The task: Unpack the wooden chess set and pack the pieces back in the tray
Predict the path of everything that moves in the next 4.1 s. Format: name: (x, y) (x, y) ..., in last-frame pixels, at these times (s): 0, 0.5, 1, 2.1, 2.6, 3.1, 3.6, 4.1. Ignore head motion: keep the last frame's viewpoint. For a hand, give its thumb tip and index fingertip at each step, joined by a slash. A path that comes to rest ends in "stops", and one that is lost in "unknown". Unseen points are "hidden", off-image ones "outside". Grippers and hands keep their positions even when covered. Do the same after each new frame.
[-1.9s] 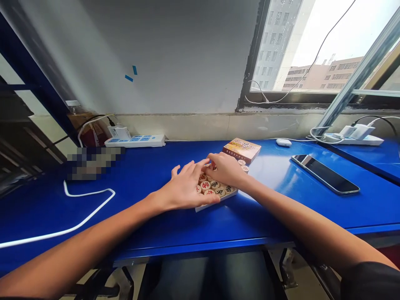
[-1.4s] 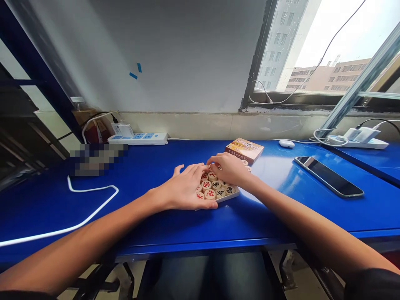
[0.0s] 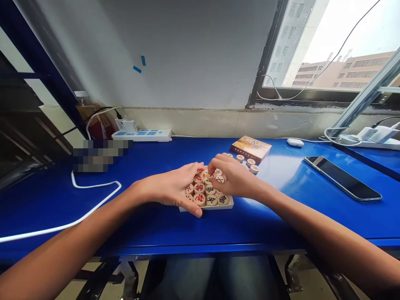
red-marked wooden chess piece: hidden hidden hidden hidden (228, 180) (252, 164) (249, 166) hidden
left hand: (200, 217)/(205, 167) (196, 171)/(195, 174) (202, 176)/(210, 169) (209, 178)/(208, 175) (227, 178)/(219, 179) (210, 177)/(213, 180) (207, 188)/(210, 188) (203, 185)/(209, 183)
right hand: (213, 176)/(211, 176) (225, 167)/(226, 168) (217, 168)/(214, 170) (335, 163)/(337, 169) (230, 186)/(225, 172) (250, 170)/(254, 160) (251, 174)/(248, 161) (237, 181)/(238, 176)

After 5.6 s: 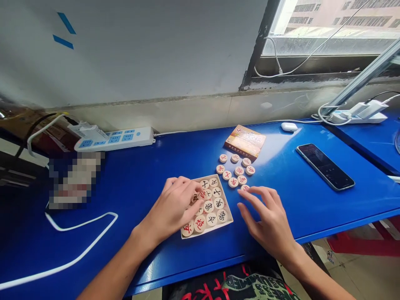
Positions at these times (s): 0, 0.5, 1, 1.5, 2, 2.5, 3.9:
red-marked wooden chess piece: hidden hidden (209, 214) (269, 188) (260, 198) stops
left hand: (202, 200)/(202, 195) (202, 228)/(203, 218) (197, 201)/(199, 199) (182, 189)/(190, 185) (191, 189)/(200, 181) (184, 183)/(189, 167) (182, 182)/(182, 184)
right hand: (242, 205)/(239, 192) (257, 194)/(259, 190) (213, 220)/(210, 210) (267, 193)/(271, 194) (210, 199)/(209, 193) (191, 193)/(190, 193) (199, 186)/(199, 188)

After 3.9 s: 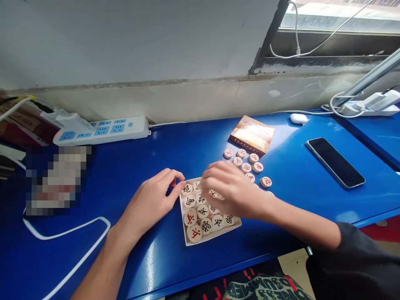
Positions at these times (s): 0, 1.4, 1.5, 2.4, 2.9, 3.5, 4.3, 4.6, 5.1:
shallow chess tray: (209, 210) (209, 210) (211, 208) (210, 208) (198, 214) (196, 211) (197, 216) stops
red-marked wooden chess piece: (190, 217) (241, 183) (278, 165) (274, 174) (274, 174) hidden hidden hidden hidden
red-marked wooden chess piece: (194, 233) (194, 233) (194, 233) (209, 232) (257, 202) hidden hidden hidden hidden
black-marked wooden advisor piece: (210, 183) (210, 183) (210, 183) (210, 183) hidden hidden hidden (209, 188) (263, 181)
left hand: (183, 182)/(183, 183) (188, 195)/(193, 187) (193, 219)/(197, 197) (189, 191)/(194, 178) (200, 212)/(198, 176) (200, 191)/(204, 183) (189, 196)/(194, 195) (194, 194)/(197, 194) (196, 192)/(198, 187)
right hand: (204, 188)/(204, 189) (243, 188)/(239, 189) (276, 172)/(276, 169) (212, 242)/(209, 235) (250, 209)/(248, 189) (226, 193)/(217, 181) (204, 201)/(201, 193) (217, 193)/(216, 193) (269, 188)/(272, 179)

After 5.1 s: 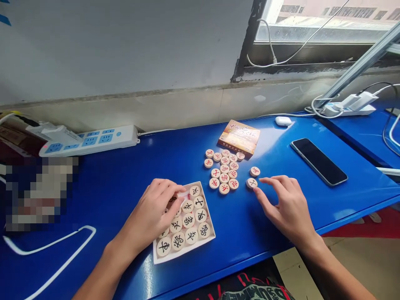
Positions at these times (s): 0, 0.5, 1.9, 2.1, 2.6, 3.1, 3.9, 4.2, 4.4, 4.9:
printed chess box lid: (239, 137) (239, 137) (246, 131) stops
black-marked wooden advisor piece: (251, 183) hidden (251, 185) (251, 185) (253, 186) (232, 192) stops
left hand: (183, 198)/(186, 193) (181, 193)/(185, 190) (174, 195)/(178, 197) (174, 195)/(178, 197) (173, 195)/(177, 195) (175, 194)/(176, 186) (174, 193)/(177, 187) (176, 193)/(179, 188) stops
right hand: (256, 190)/(259, 181) (239, 194)/(238, 173) (219, 159)/(214, 147) (229, 155)/(227, 142) (242, 182)/(243, 163) (240, 179)/(236, 167) (233, 170)/(230, 149) (234, 179)/(228, 155) (229, 179)/(221, 158) (240, 189)/(232, 165)

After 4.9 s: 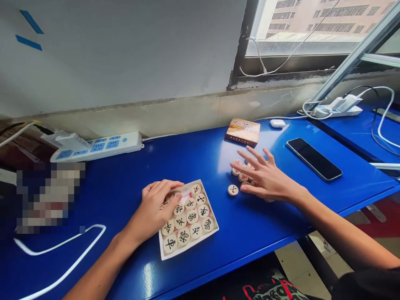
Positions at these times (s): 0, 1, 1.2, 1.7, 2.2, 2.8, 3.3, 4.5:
black-marked wooden soldier piece: (196, 189) hidden hidden (220, 178) (230, 179) (227, 181) hidden hidden
left hand: (181, 193)/(185, 188) (180, 196)/(183, 192) (181, 195)/(183, 191) (181, 195)/(184, 190) (180, 199)/(185, 191) (166, 191)/(168, 195) (170, 195)/(170, 197) (173, 196)/(173, 195)
right hand: (241, 187)/(232, 165) (196, 191)/(196, 195) (196, 190)/(194, 197) (221, 174)/(219, 176) (222, 182)/(226, 185) (172, 201)/(176, 200) (216, 174)/(216, 177) (209, 173)/(207, 175)

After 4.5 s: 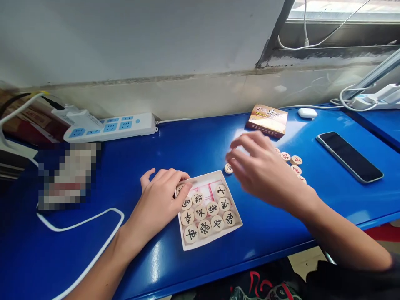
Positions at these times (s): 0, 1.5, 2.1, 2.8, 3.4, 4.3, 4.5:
black-marked wooden elephant piece: (212, 208) (212, 208) (212, 208) (261, 162) (238, 165) stops
black-marked wooden soldier piece: (217, 223) (217, 223) (217, 223) (217, 223) (217, 219) (297, 213) (243, 193)
left hand: (190, 184)/(189, 183) (191, 185)/(192, 184) (190, 188)/(193, 182) (189, 186)/(191, 181) (190, 186)/(192, 181) (190, 181)/(191, 175) (191, 181)/(192, 176)
right hand: (231, 163)/(228, 164) (222, 204)/(222, 205) (238, 195)/(237, 196) (261, 171)/(262, 171) (226, 228)/(226, 221) (287, 217)/(296, 227) (256, 204)/(252, 208)

